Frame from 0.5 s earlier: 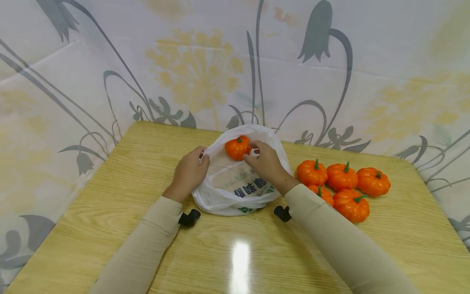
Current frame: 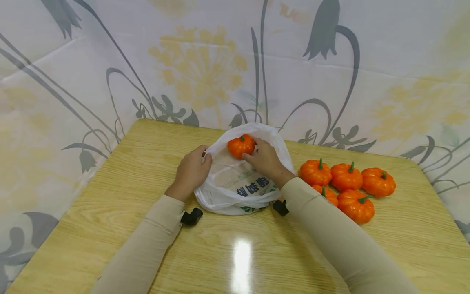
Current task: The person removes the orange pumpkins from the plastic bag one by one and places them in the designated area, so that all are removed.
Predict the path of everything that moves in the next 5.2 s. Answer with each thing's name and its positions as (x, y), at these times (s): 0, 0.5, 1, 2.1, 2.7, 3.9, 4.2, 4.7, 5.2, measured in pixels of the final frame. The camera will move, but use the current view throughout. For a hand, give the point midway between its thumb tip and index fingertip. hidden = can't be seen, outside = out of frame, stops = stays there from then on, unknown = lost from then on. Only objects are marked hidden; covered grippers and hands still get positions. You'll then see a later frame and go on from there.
small orange pumpkin: (241, 147) (241, 147) (240, 148) (246, 170) (268, 188) (329, 197) (351, 188) (387, 191) (398, 197)
right hand: (248, 145) (248, 146) (248, 146) (255, 170) (280, 190) (344, 201) (366, 195) (400, 199) (407, 204)

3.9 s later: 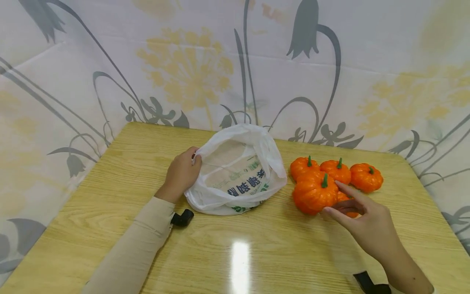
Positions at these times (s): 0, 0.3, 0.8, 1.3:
small orange pumpkin: (316, 193) (337, 184) (373, 186) (384, 192)
right hand: (330, 197) (353, 190) (386, 193) (394, 198)

